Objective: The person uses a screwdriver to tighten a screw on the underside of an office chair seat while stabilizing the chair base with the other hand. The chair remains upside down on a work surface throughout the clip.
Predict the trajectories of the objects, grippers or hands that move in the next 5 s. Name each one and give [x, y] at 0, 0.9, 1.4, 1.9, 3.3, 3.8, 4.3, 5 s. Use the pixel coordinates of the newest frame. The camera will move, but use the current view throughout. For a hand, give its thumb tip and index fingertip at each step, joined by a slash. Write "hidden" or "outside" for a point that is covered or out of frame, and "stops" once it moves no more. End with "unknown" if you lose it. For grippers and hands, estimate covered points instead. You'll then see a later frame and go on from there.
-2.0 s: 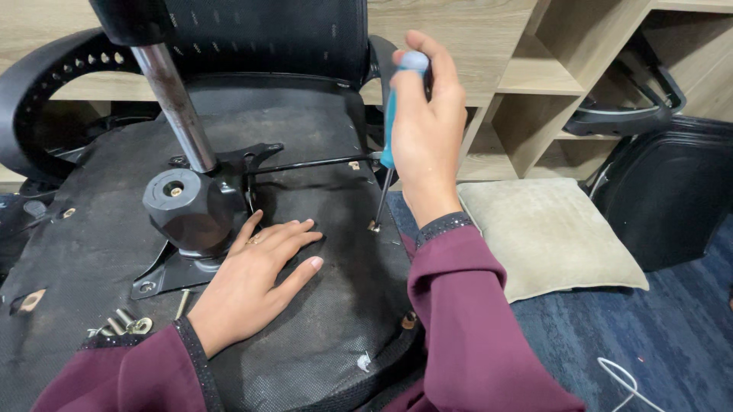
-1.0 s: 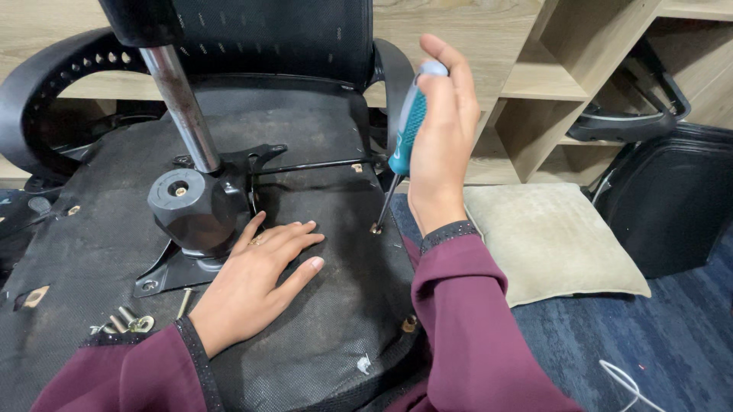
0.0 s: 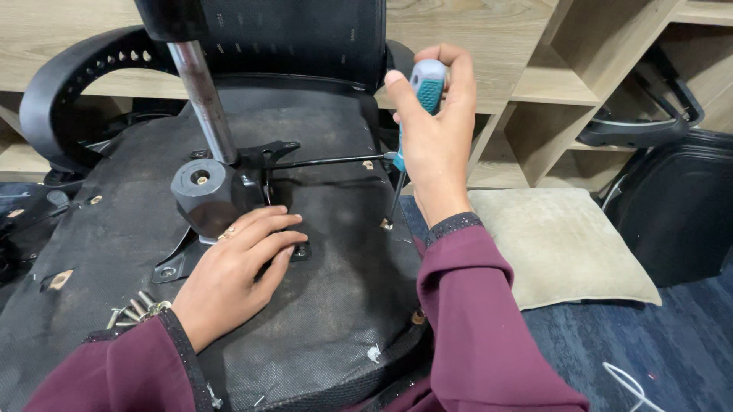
left hand: [288, 256]/[298, 239] [253, 236]/[179, 173] [249, 227]/[194, 178] [243, 225]/[189, 171] [247, 223]/[201, 177] stops
right hand: [393, 76]/[417, 59] [410, 76]/[417, 39] [419, 81]/[418, 43] [424, 79]/[414, 37] [395, 75]/[421, 47] [413, 79]/[436, 41] [410, 86]/[425, 43] [387, 80]/[416, 56]

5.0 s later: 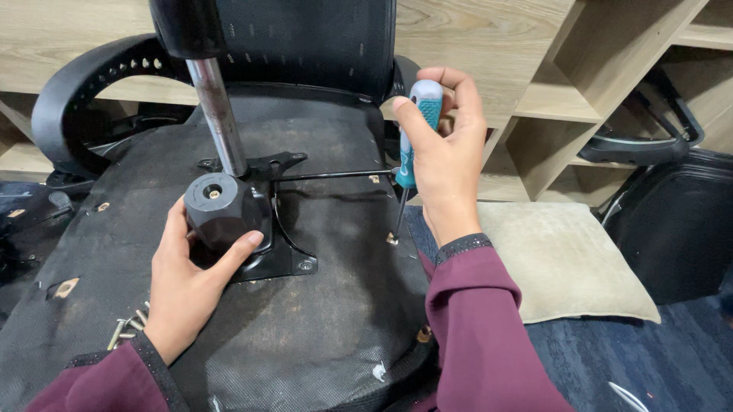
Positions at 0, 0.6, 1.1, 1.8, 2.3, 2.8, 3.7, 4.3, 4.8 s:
teal-handled screwdriver: [408, 158] [421, 164] [417, 160] [416, 162] [402, 163] [414, 161] [422, 163] [416, 163] [417, 159]
right hand: [398, 102]/[427, 79] [418, 95]/[454, 83] [444, 100]/[427, 70] [415, 105]/[438, 77] [400, 102]/[422, 82] [432, 102]/[424, 67] [446, 109]/[441, 68] [425, 115]/[436, 69] [428, 116]/[445, 69]

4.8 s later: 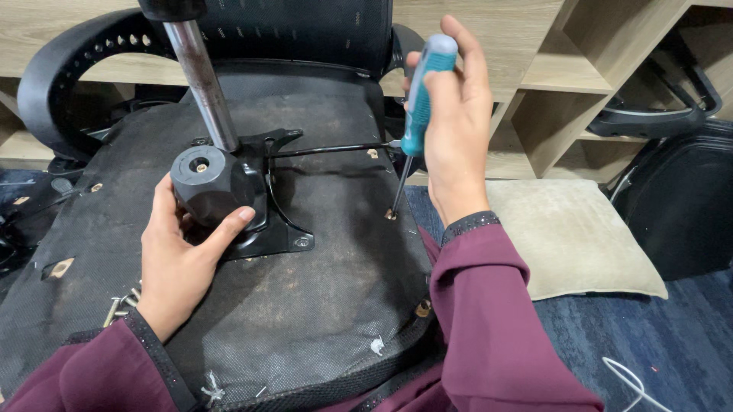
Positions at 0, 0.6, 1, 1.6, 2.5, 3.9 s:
right hand: [427, 77]/[445, 23] [420, 71]/[449, 19] [442, 71]/[444, 26] [438, 63]/[445, 23] [432, 74]/[444, 23] [428, 66]/[466, 6]

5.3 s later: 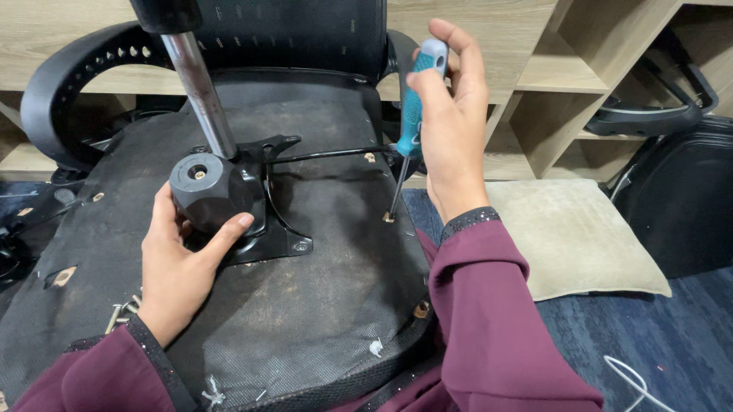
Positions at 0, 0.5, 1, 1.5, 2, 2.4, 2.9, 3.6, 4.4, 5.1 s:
teal-handled screwdriver: [410, 128] [419, 133] [420, 133] [416, 131] [419, 132] [417, 135] [418, 135] stops
left hand: [245, 221]/[194, 177] [245, 221]/[194, 176] [245, 221]/[194, 177] [245, 222]/[193, 178] [246, 222]/[193, 177] [246, 223]/[195, 177] [246, 222]/[195, 177] [247, 223]/[193, 177] [235, 214]/[184, 167] [220, 207]/[155, 157]
right hand: [414, 74]/[434, 22] [431, 80]/[444, 30] [438, 79]/[446, 26] [420, 74]/[434, 21] [428, 83]/[447, 27] [411, 84]/[442, 31] [419, 83]/[448, 30] [449, 77]/[454, 29] [417, 81]/[450, 48] [436, 84]/[454, 35]

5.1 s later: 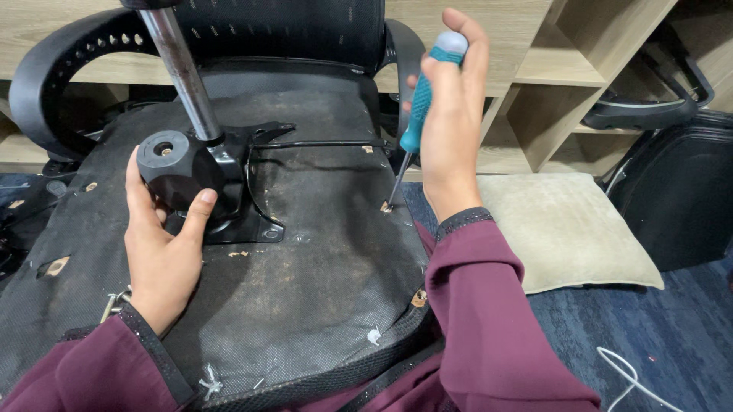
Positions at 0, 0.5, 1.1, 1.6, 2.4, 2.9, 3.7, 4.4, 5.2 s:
teal-handled screwdriver: [416, 121] [412, 122] [416, 124] [412, 121] [396, 120] [419, 129] [406, 119] [390, 121] [401, 126]
left hand: [209, 196]/[141, 145] [209, 199]/[146, 148] [207, 199]/[145, 150] [203, 196]/[139, 149] [203, 197]/[141, 149] [221, 224]/[163, 165] [162, 264]/[167, 208] [155, 276]/[169, 229] [170, 279]/[172, 230]
right hand: [428, 70]/[447, 19] [418, 60]/[434, 15] [436, 71]/[450, 4] [395, 66]/[440, 11] [403, 66]/[409, 18] [435, 65]/[449, 36] [422, 63]/[425, 23] [399, 52]/[399, 22] [402, 54]/[442, 34]

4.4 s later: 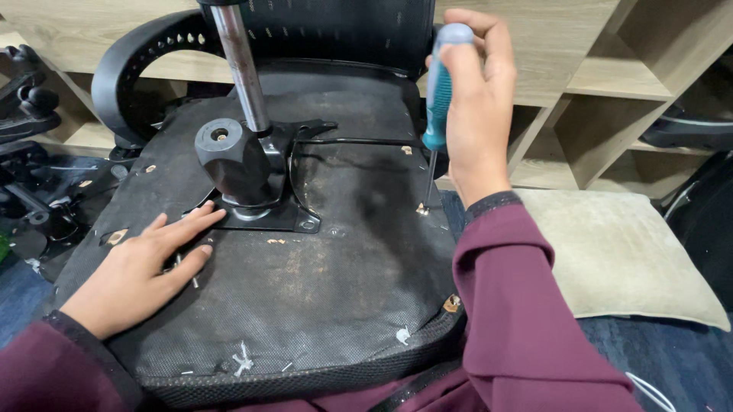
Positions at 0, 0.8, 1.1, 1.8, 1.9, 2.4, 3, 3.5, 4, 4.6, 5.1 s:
teal-handled screwdriver: [436, 119] [447, 125] [446, 118] [445, 121] [449, 124] [454, 121] [453, 121] [452, 122] [449, 121] [448, 121] [440, 118]
right hand: [450, 49]/[453, 20] [453, 52]/[496, 33] [478, 45]/[479, 16] [453, 37]/[489, 22] [446, 42]/[499, 36] [475, 39]/[498, 31] [462, 39]/[485, 16] [474, 42]/[486, 23] [485, 34]/[472, 19] [439, 34]/[450, 34] [447, 40]/[460, 24]

